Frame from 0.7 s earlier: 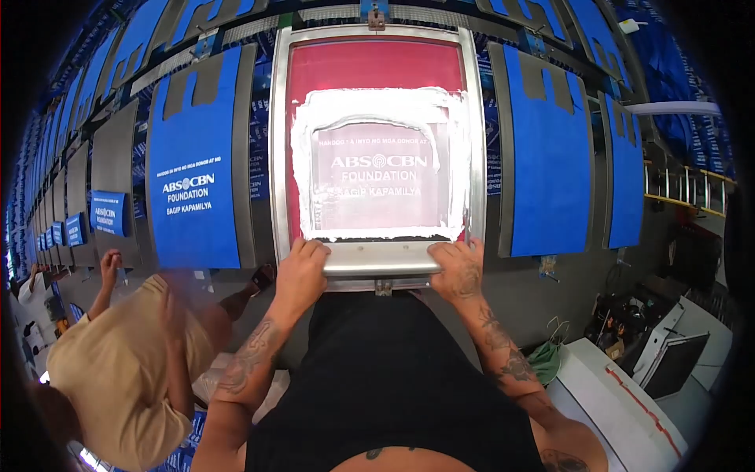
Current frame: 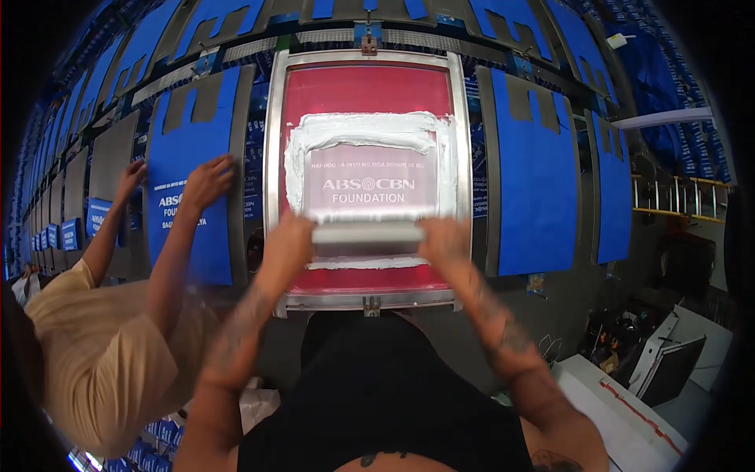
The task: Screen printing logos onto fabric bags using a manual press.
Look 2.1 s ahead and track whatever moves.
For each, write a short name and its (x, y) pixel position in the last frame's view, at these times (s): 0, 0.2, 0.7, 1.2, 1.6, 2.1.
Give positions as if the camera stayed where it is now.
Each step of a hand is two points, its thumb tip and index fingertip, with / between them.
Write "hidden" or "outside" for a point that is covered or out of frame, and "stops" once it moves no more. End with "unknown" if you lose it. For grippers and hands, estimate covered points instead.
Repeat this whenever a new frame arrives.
metal-handled squeegee: (367, 235) (368, 126) (367, 94) (355, 105) (352, 94) (358, 91)
left hand: (305, 237)/(311, 225) (311, 137)/(310, 129) (314, 116)/(310, 97) (355, 317)/(354, 334) (372, 310)/(371, 327) (375, 314)/(381, 326)
right hand: (430, 236)/(420, 221) (423, 137)/(420, 123) (423, 109)/(420, 88) (398, 113)/(391, 100) (382, 101)/(379, 80) (391, 102)/(387, 83)

